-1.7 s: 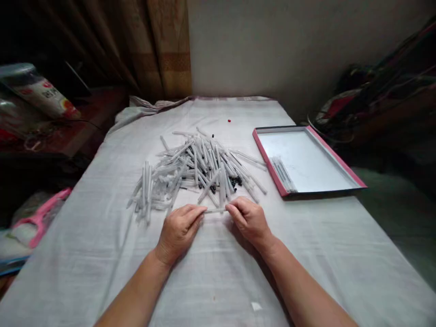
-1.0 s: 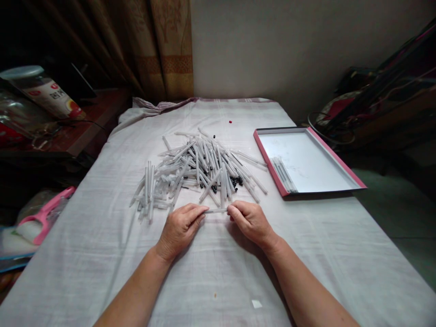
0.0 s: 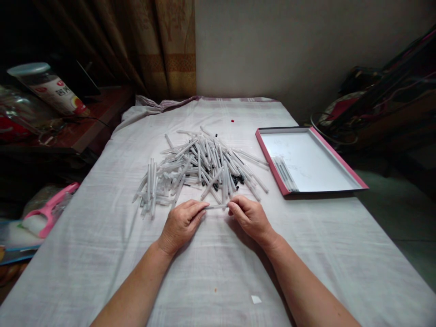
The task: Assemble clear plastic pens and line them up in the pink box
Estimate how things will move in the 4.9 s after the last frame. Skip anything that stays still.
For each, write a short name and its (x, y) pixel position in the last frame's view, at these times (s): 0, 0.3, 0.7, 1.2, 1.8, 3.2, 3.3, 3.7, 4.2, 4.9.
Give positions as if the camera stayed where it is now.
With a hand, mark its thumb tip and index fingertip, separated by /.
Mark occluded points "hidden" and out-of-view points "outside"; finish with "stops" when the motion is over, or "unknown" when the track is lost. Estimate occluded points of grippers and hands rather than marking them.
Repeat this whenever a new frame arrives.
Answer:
left hand: (204, 212)/(211, 205) (204, 212)/(210, 205) (204, 212)/(211, 205) (198, 207)/(201, 207) (197, 206)/(200, 206) (163, 205)/(165, 203) (164, 203)/(165, 201) (188, 207)/(189, 203) (194, 209)/(195, 207) (201, 212)/(205, 210)
right hand: (229, 204)/(230, 211) (230, 206)/(226, 203) (228, 206)/(224, 208) (237, 198)/(235, 207) (238, 198)/(236, 204) (230, 204)/(227, 205) (230, 203)/(227, 205) (233, 202)/(230, 204) (229, 205)/(227, 207) (228, 213)/(222, 212)

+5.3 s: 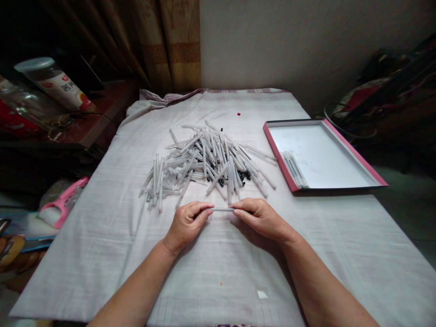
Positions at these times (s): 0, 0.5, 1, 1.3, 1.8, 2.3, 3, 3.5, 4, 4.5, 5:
clear plastic pen: (223, 210) (232, 195) (303, 162) (299, 167) (299, 168) (303, 169) stops
clear plastic pen: hidden hidden hidden hidden hidden (229, 186) (230, 183) (223, 194) (216, 200) (211, 200) (212, 198)
left hand: (211, 210)/(215, 208) (204, 200)/(204, 186) (209, 205)/(211, 197) (209, 206)/(211, 198) (209, 206)/(212, 200) (209, 207)/(213, 200) (209, 208)/(214, 202) (209, 210)/(214, 199) (208, 207)/(212, 199) (206, 205)/(210, 198) (205, 204)/(209, 197)
right hand: (233, 212)/(225, 213) (243, 200)/(236, 200) (308, 167)/(307, 166) (303, 171)/(302, 170) (305, 173)/(304, 174) (250, 188)/(249, 192) (231, 199)/(237, 199) (242, 200)/(241, 201) (248, 199)/(239, 197) (248, 196)/(238, 195) (286, 181)/(279, 180)

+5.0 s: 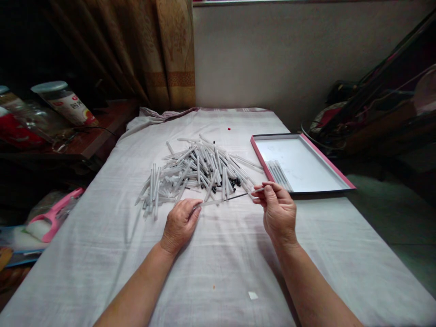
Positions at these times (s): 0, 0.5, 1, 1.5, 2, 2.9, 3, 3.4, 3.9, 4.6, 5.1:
clear plastic pen: (205, 203) (206, 204) (207, 204) (207, 205) (210, 206) (213, 207) (213, 208) (218, 212) (217, 210) stops
small black pen end plug: hidden hidden hidden (235, 191) (227, 203) (225, 206) (225, 206) hidden hidden hidden hidden
left hand: (199, 209)/(202, 203) (200, 209)/(204, 204) (201, 211)/(205, 205) (201, 211)/(205, 205) (202, 212)/(206, 206) (204, 213)/(208, 207) (204, 214)/(209, 208) (206, 216)/(212, 211) (205, 215)/(210, 209) stops
right hand: (267, 184)/(263, 184) (257, 188)/(253, 187) (238, 197)/(232, 191) (235, 194)/(234, 195) (229, 205)/(224, 202) (229, 208)/(221, 205) (228, 208)/(222, 207) (228, 208)/(234, 224) (229, 208)/(229, 215) stops

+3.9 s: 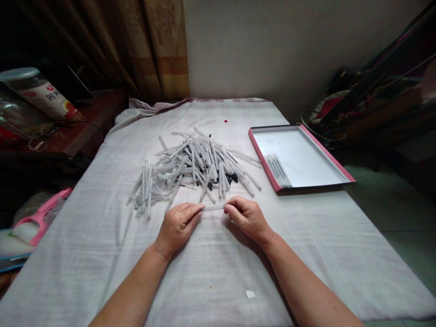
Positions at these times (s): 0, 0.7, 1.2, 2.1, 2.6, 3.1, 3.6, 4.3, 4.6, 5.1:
clear plastic pen: (213, 208) (213, 206) (211, 207) (211, 206) (211, 206) (211, 203) (211, 206) (218, 200) stops
left hand: (200, 214)/(206, 207) (200, 213)/(205, 207) (200, 213)/(205, 207) (199, 212)/(205, 207) (198, 212)/(204, 205) (195, 207)/(196, 209) (196, 209)/(197, 210) (177, 200)/(178, 196) (160, 194)/(161, 192) (172, 195)/(168, 192)
right hand: (225, 206)/(226, 213) (225, 204)/(225, 215) (224, 205)/(225, 212) (223, 202)/(224, 211) (224, 201)/(224, 211) (227, 196)/(227, 207) (225, 201)/(227, 211) (226, 205)/(221, 204) stops

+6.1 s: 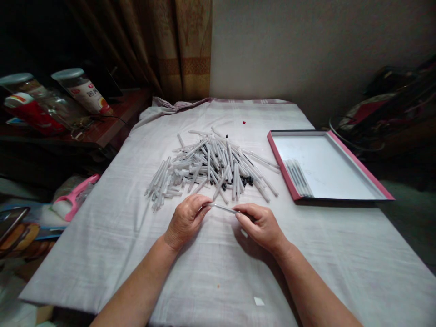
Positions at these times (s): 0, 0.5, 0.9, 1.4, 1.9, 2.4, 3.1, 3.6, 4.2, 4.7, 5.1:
clear plastic pen: (227, 210) (227, 216) (226, 212) (320, 161) (307, 178) stops
clear plastic pen barrel: hidden hidden hidden hidden hidden hidden hidden (221, 181) (213, 198) (209, 197) (208, 196)
left hand: (209, 207)/(213, 203) (218, 217)/(221, 215) (215, 212)/(220, 209) (214, 210)/(218, 202) (214, 209)/(219, 205) (214, 210)/(218, 206) (199, 198)/(204, 197) (199, 199)/(204, 196) (207, 206)/(211, 198) (206, 204)/(210, 199) (205, 204)/(209, 193)
right hand: (238, 214)/(231, 213) (236, 220)/(228, 220) (234, 217)/(227, 220) (320, 168)/(318, 163) (307, 179)/(305, 179) (308, 175)/(309, 177) (218, 200)/(216, 200) (217, 201)/(218, 201) (224, 190)/(221, 189) (230, 174)/(235, 176) (232, 177)/(235, 179)

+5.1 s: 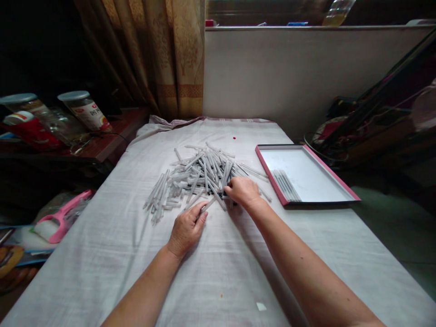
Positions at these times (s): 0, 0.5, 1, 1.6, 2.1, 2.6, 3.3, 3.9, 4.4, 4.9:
thin black ink refill: hidden hidden hidden (242, 177) (240, 194) (232, 199) (219, 196) hidden hidden hidden
small black pen end plug: hidden hidden (236, 205) (236, 205) (236, 205) hidden hidden (237, 207) (230, 205) (224, 207)
right hand: (228, 187)/(231, 189) (229, 181)/(233, 182) (231, 179)/(233, 178) (241, 179)/(244, 166) (254, 188)/(247, 190) (246, 191)/(238, 194) (226, 207)/(221, 193) (237, 207)/(235, 207) (230, 202)/(227, 201) (225, 206)/(223, 205)

